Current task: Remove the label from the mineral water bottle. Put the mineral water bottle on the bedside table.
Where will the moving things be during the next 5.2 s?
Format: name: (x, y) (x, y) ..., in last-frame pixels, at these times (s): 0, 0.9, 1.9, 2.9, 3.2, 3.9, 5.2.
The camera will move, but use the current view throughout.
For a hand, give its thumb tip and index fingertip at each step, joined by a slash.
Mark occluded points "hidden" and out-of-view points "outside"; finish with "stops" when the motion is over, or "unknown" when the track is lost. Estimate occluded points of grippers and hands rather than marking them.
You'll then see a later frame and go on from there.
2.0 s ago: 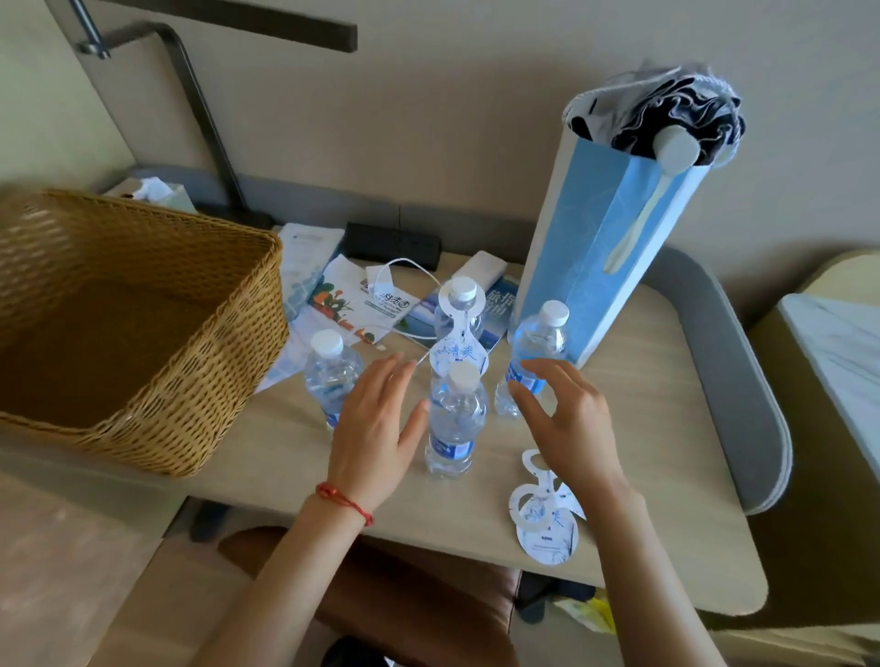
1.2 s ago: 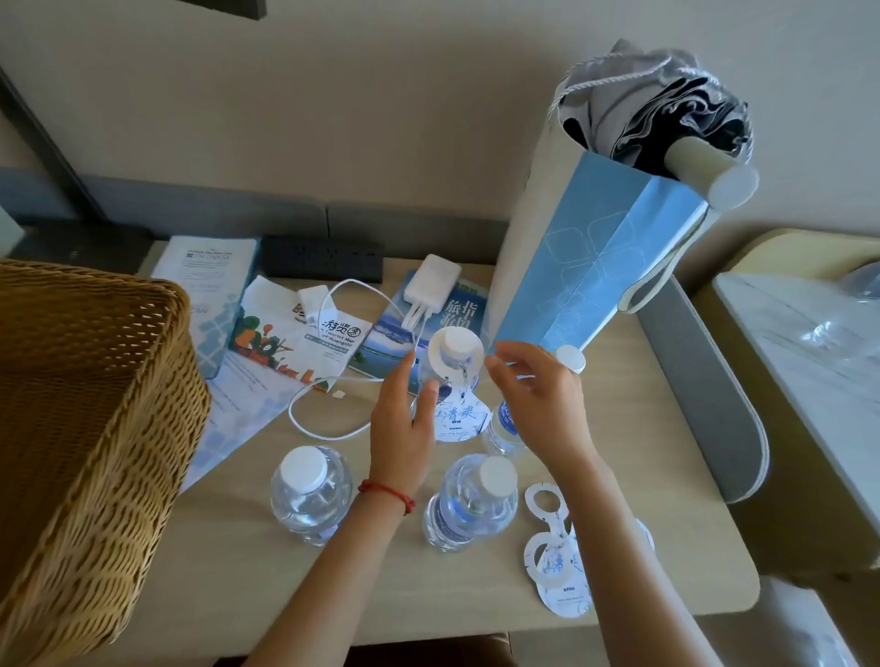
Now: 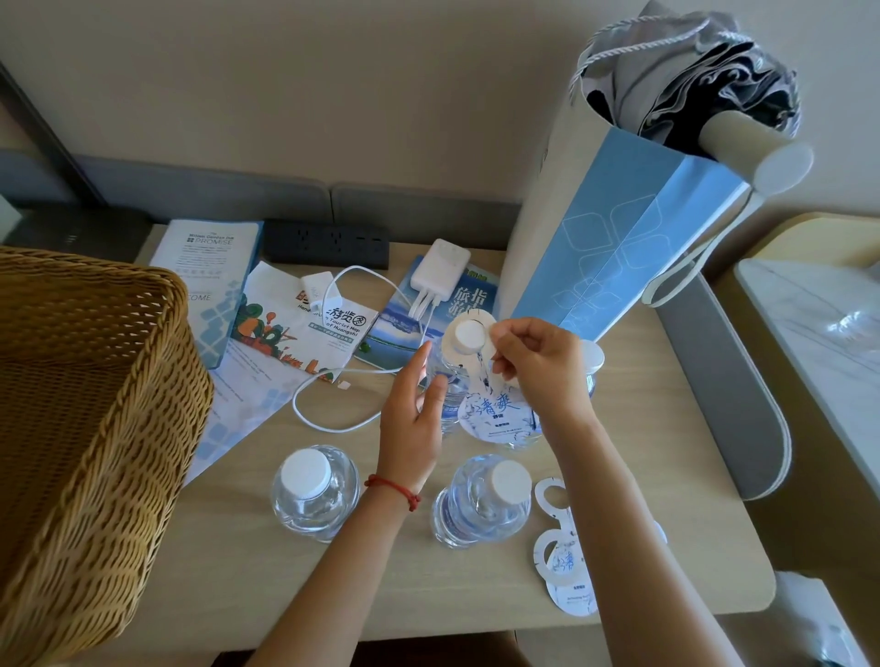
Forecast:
white paper bottle-neck tag: (488, 385) (538, 384) (642, 525) (619, 543) (633, 533) stops
clear water bottle with blue label: (316, 495) (316, 495) (316, 495) (316, 495) (316, 495) (316, 495) (316, 546)
clear water bottle with blue label: (481, 502) (481, 502) (481, 502) (481, 502) (481, 502) (481, 502) (451, 538)
left hand: (440, 374)/(430, 336) (458, 376)/(438, 337) (644, 595)/(600, 536) (623, 600)/(575, 549) (567, 655)/(524, 596) (331, 610)/(299, 544) (338, 553)/(333, 524)
right hand: (493, 324)/(490, 335) (571, 326)/(565, 336) (695, 494)/(696, 504) (661, 524)/(652, 513) (632, 619)/(613, 564) (477, 567)/(521, 505) (433, 542)/(440, 514)

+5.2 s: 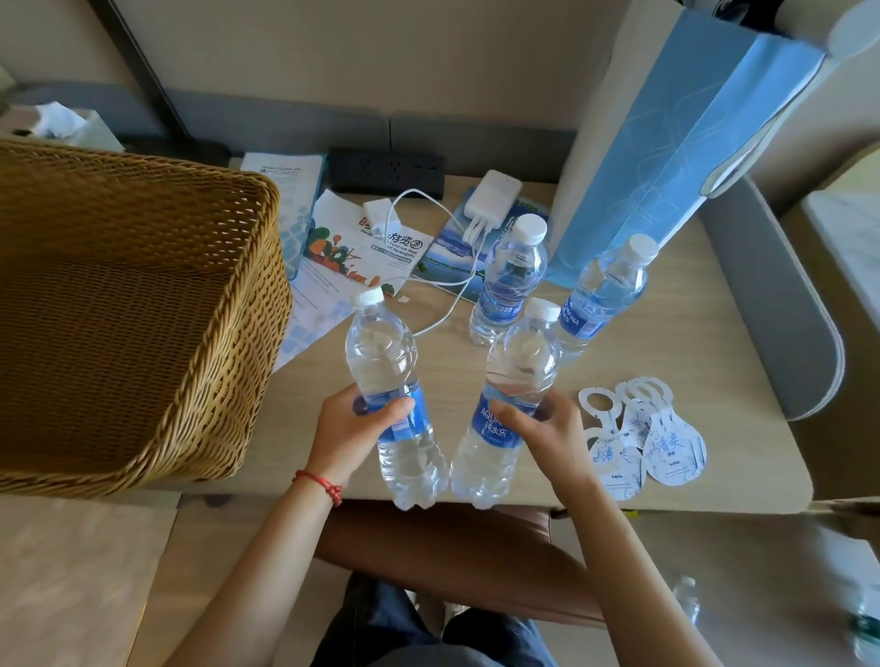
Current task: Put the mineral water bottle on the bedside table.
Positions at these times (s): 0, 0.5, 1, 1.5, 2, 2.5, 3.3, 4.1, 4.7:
clear water bottle with blue label: (393, 402) (412, 451) (560, 533) outside outside outside outside outside outside
clear water bottle with blue label: (507, 404) (542, 468) (706, 618) outside outside outside hidden hidden hidden
left hand: (413, 404)/(406, 388) (425, 437)/(430, 446) (589, 532)/(569, 530) outside outside outside outside outside unknown
right hand: (491, 409)/(497, 389) (540, 439)/(525, 439) (719, 580)/(687, 565) outside outside outside unknown

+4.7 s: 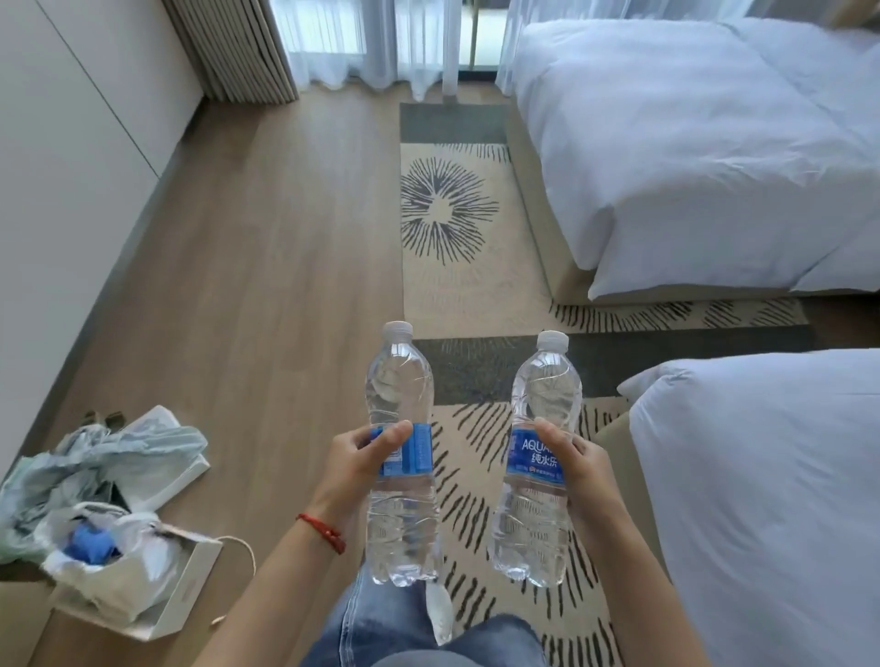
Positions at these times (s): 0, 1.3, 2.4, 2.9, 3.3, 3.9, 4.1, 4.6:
clear water bottle with blue label: (401, 451) (586, 116) (755, 113) outside outside outside outside outside
clear water bottle with blue label: (539, 457) (641, 138) (789, 156) outside outside outside outside outside
left hand: (411, 430)/(418, 438) (599, 105)/(592, 123) (777, 101)/(757, 125) outside outside outside outside outside
right hand: (532, 429)/(518, 434) (646, 120)/(630, 144) (804, 154)/(789, 165) outside outside outside outside outside

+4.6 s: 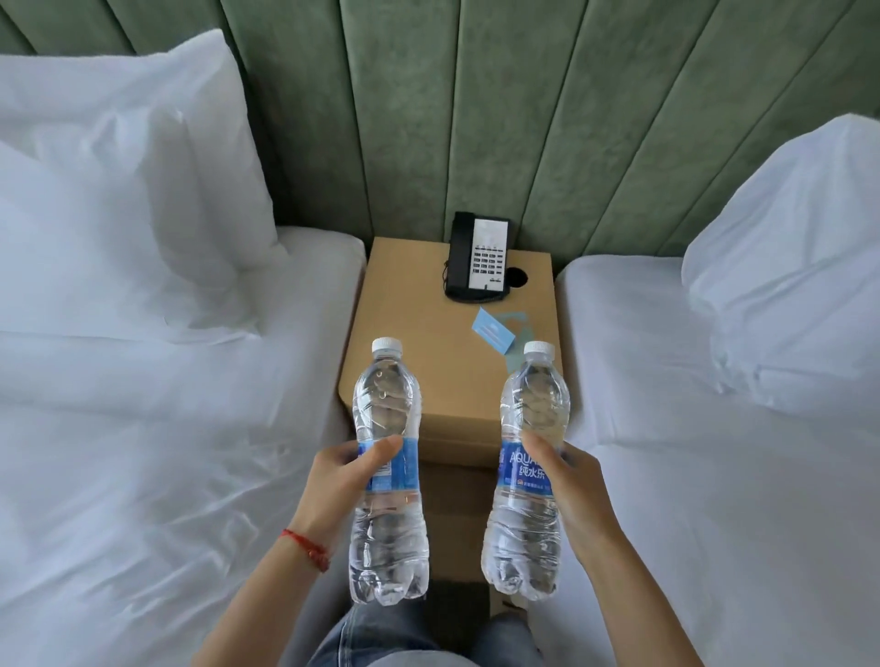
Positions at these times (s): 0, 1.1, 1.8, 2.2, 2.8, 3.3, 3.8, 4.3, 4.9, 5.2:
clear water bottle with blue label: (389, 468) (386, 248) (377, 237) (381, 231) (387, 230) stops
clear water bottle with blue label: (528, 469) (463, 258) (438, 239) (435, 242) (433, 238) stops
left hand: (401, 443)/(404, 457) (396, 229)/(392, 230) (388, 239)/(380, 231) (395, 237)/(383, 222) (396, 236)/(384, 217) (391, 229)/(382, 201) (378, 203)/(369, 203) (360, 233)/(347, 230) (274, 325)/(244, 333) (173, 499)/(130, 519)
right hand: (518, 436)/(517, 456) (446, 228)/(451, 225) (416, 226)/(432, 219) (415, 239)/(430, 221) (412, 228)/(436, 212) (417, 228)/(431, 204) (421, 213)/(438, 199) (406, 214)/(415, 210) (304, 272)/(293, 257) (197, 415)/(179, 398)

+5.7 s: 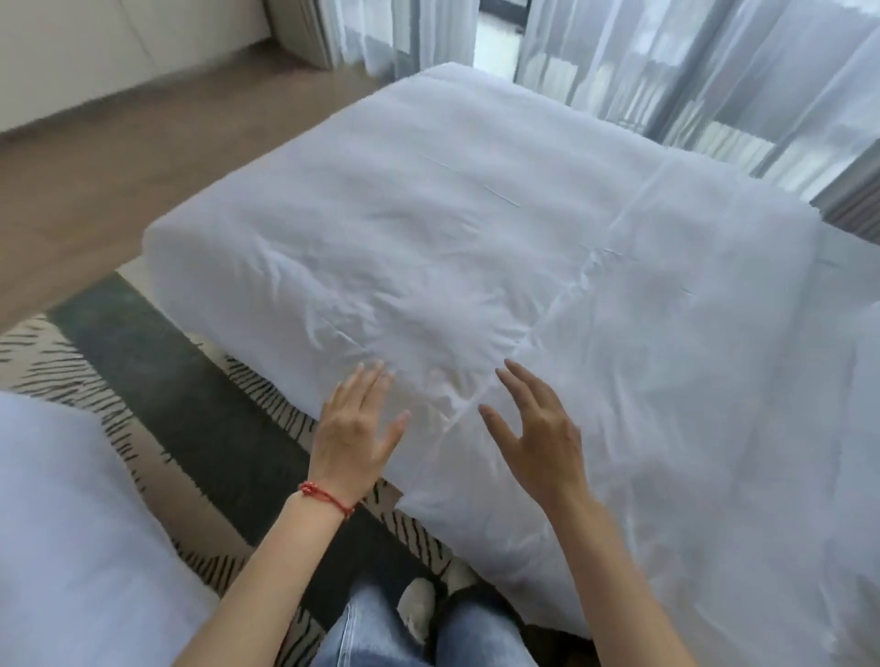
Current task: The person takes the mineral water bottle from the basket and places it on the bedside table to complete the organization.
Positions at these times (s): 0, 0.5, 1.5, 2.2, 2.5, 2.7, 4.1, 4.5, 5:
left hand: (412, 402)/(391, 378) (218, 396)/(190, 386) outside outside outside outside outside outside unknown
right hand: (482, 405)/(494, 372) (296, 332)/(290, 296) (11, 205)/(19, 183) outside outside outside outside outside unknown

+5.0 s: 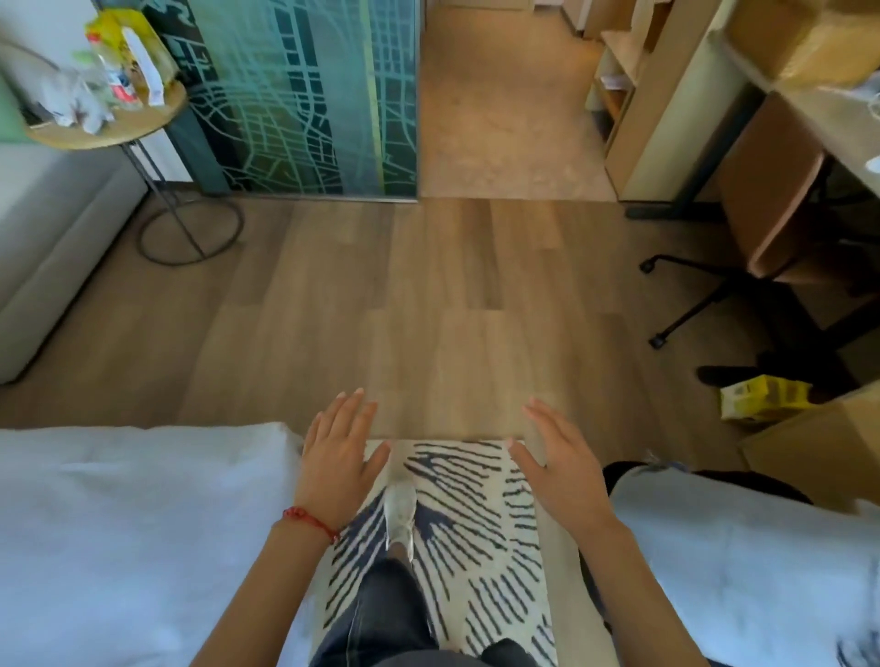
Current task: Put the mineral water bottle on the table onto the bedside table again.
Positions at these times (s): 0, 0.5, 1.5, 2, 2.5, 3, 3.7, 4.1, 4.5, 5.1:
left hand: (389, 438)/(372, 415) (405, 243)/(397, 240) (505, 82)/(496, 92) (571, 52)/(569, 59) (665, 61)/(671, 66) (743, 73)/(747, 81) (870, 64)/(876, 70) outside outside outside
right hand: (508, 435)/(521, 397) (481, 242)/(494, 228) (548, 91)/(558, 87) (597, 64)/(614, 65) (693, 86)/(715, 91) (774, 95)/(798, 100) outside outside outside outside

